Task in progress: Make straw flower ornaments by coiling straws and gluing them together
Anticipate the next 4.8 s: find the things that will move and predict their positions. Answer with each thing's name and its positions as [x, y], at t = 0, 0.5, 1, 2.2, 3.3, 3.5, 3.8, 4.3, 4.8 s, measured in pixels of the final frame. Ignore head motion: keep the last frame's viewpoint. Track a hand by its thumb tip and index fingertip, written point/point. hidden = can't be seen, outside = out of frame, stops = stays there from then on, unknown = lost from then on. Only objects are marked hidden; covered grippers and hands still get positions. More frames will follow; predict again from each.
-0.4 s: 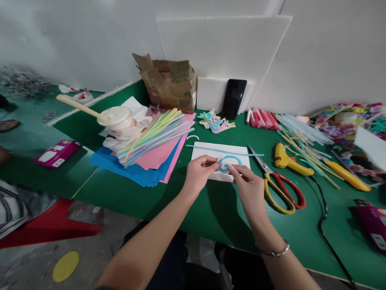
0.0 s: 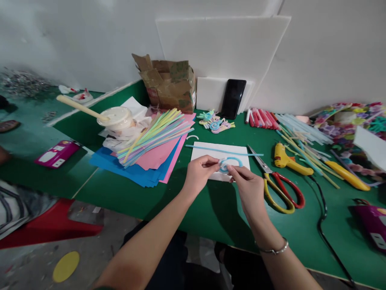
coiled light blue straw: [228, 164] [228, 164] [228, 164] [228, 165] [226, 169] [226, 168] [228, 168] [224, 171] [226, 173]
right hand: [228, 168]/[225, 170] [225, 169]/[226, 167] [225, 168]/[226, 167] [224, 167]/[224, 165] [215, 174]/[217, 174] [218, 172]/[219, 173] [218, 172]/[220, 173] [216, 172]/[218, 176] [216, 173]/[218, 178]

